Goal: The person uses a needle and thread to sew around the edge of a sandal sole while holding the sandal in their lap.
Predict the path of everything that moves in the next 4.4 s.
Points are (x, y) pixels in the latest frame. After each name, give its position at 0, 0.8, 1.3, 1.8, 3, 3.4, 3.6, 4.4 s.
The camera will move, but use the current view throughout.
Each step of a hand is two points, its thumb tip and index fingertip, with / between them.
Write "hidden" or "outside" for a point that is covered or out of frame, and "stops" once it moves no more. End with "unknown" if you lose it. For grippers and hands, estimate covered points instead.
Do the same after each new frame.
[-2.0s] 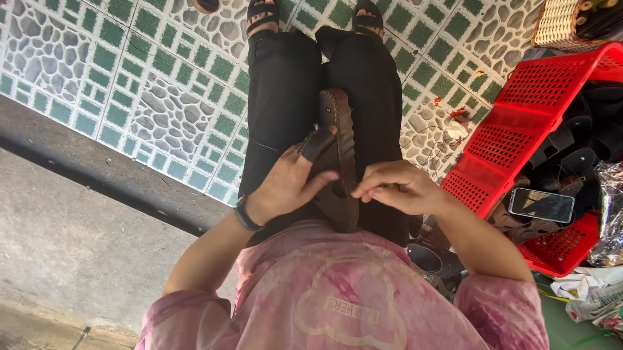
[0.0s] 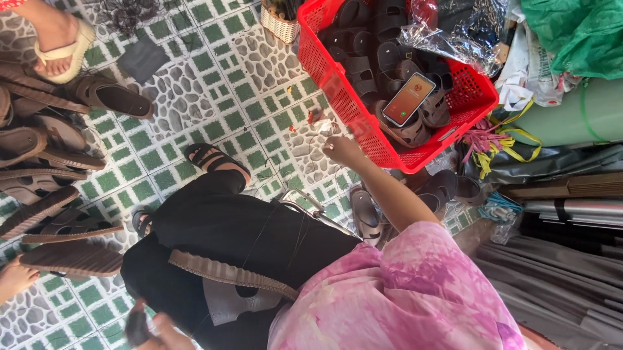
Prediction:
brown sandal: (234, 284) (238, 281) (238, 280) (239, 281) (250, 286) stops
stitching awl needle with wooden handle: hidden hidden (419, 107) hidden (284, 121) (248, 157) (252, 161) (379, 84)
smartphone in light blue case: (409, 98) (409, 98) (411, 95) (409, 97) (251, 161) (210, 191) (214, 194) (187, 194)
left hand: (169, 309)/(154, 298) (194, 283)/(179, 277) (195, 280)/(180, 275) (194, 280)/(179, 275) (179, 262)/(151, 253) (200, 227)/(194, 207) (210, 227)/(201, 210) (197, 229)/(180, 219)
right hand: (325, 147)/(325, 144) (411, 106)/(409, 114) (410, 105)/(413, 114) (424, 100)/(421, 102) (269, 147)/(267, 138) (234, 178)/(230, 165) (238, 180)/(234, 168) (368, 92)/(366, 90)

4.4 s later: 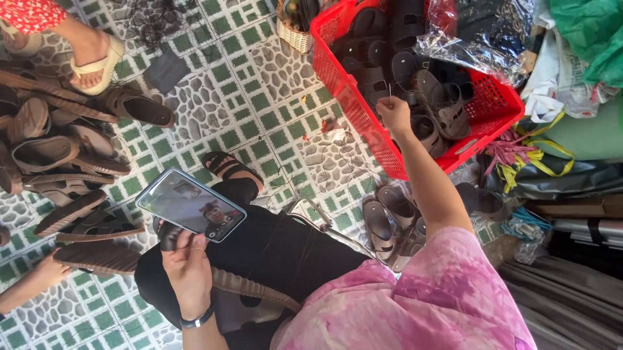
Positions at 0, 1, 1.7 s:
stitching awl needle with wooden handle: (390, 96) hidden (271, 180)
smartphone in light blue case: (191, 205) (202, 207) (236, 213)
red plastic basket of sandals: (414, 83) (389, 94) (376, 112)
left hand: (199, 238)/(184, 228) (209, 238)/(198, 231) (224, 240)/(218, 221)
right hand: (378, 105)/(376, 103) (337, 136)/(334, 133) (250, 187)/(235, 180)

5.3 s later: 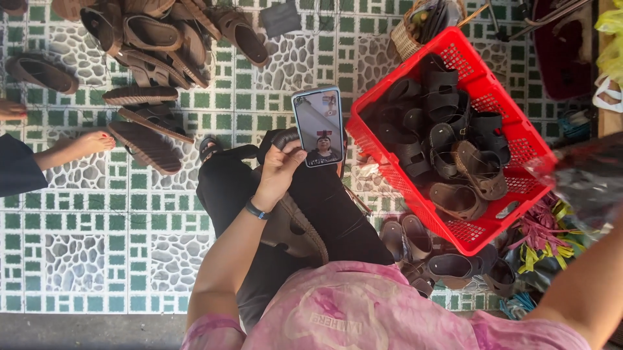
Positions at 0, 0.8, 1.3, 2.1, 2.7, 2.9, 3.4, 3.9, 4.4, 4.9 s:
stitching awl needle with wooden handle: hidden hidden (382, 166) (404, 120) hidden hidden hidden (481, 45) (497, 49) (479, 133)
smartphone in light blue case: (318, 127) (324, 135) (307, 141) (348, 145) (496, 49) (490, 57) (464, 36) (447, 49) (460, 46) (460, 46)
left hand: (304, 151)/(297, 148) (305, 159)/(304, 145) (293, 163)/(290, 160) (320, 165)/(322, 141) (316, 147)/(317, 127) (309, 150)/(310, 130) (310, 146)/(312, 132) (310, 145)/(311, 136) (312, 147)/(314, 134) (265, 157)/(267, 137)

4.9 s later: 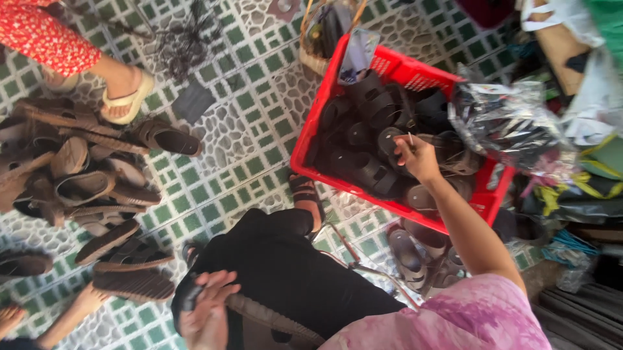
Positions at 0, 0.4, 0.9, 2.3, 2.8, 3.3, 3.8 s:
clear plastic bag with dark sandals: (511, 126) (511, 126) (511, 126) (504, 118) (482, 157) outside hidden
right hand: (396, 139)/(392, 141) (341, 227)/(340, 232) (309, 306)/(303, 300) (524, 124)/(532, 120) (543, 153)/(552, 142) outside (412, 173)/(401, 172)

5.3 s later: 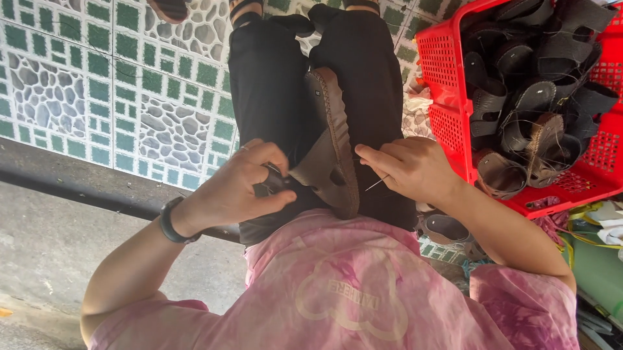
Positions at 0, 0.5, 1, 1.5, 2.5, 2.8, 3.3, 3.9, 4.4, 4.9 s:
brown sandal: (329, 146) (324, 148) (327, 146) (330, 146) (331, 151) (321, 147) (325, 144) (329, 136) (330, 139) (343, 143)
stitching awl needle with wooden handle: (380, 181) (359, 175) hidden hidden hidden hidden hidden hidden hidden hidden
left hand: (291, 195)/(274, 196) (262, 79)/(277, 90) (335, 189)/(310, 140) (331, 172)/(316, 143) (272, 146)/(278, 137) (305, 150)/(304, 127) (298, 140)/(298, 123) (301, 141)/(303, 132) (311, 144)/(309, 132) (259, 115)/(261, 119)
right hand: (368, 156)/(354, 147) (357, 148)/(326, 144) (367, 167)/(343, 157) (370, 164)/(346, 153) (345, 161)/(351, 162) (353, 162)/(353, 160) (347, 165)/(346, 151) (355, 163)/(350, 149) (355, 164)/(351, 153) (367, 157)/(360, 143)

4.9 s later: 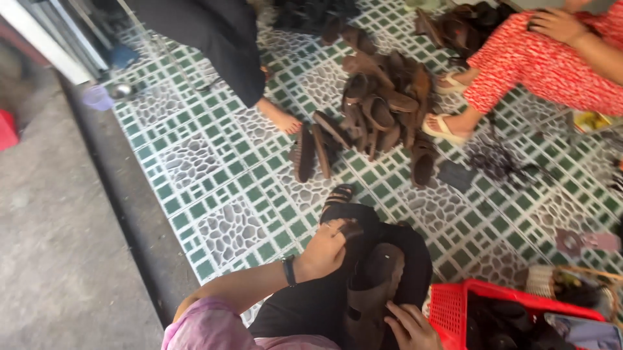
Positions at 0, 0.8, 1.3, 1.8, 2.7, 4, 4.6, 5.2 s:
stitching awl needle with wooden handle: hidden hidden hidden hidden (395, 307) outside (391, 319) hidden
left hand: (343, 242)/(340, 245) (367, 273)/(376, 276) (362, 288)/(363, 277) (353, 284)/(351, 281) (348, 266)/(359, 261) (285, 223)/(292, 219) (352, 267)/(336, 274) (363, 274)/(362, 233)

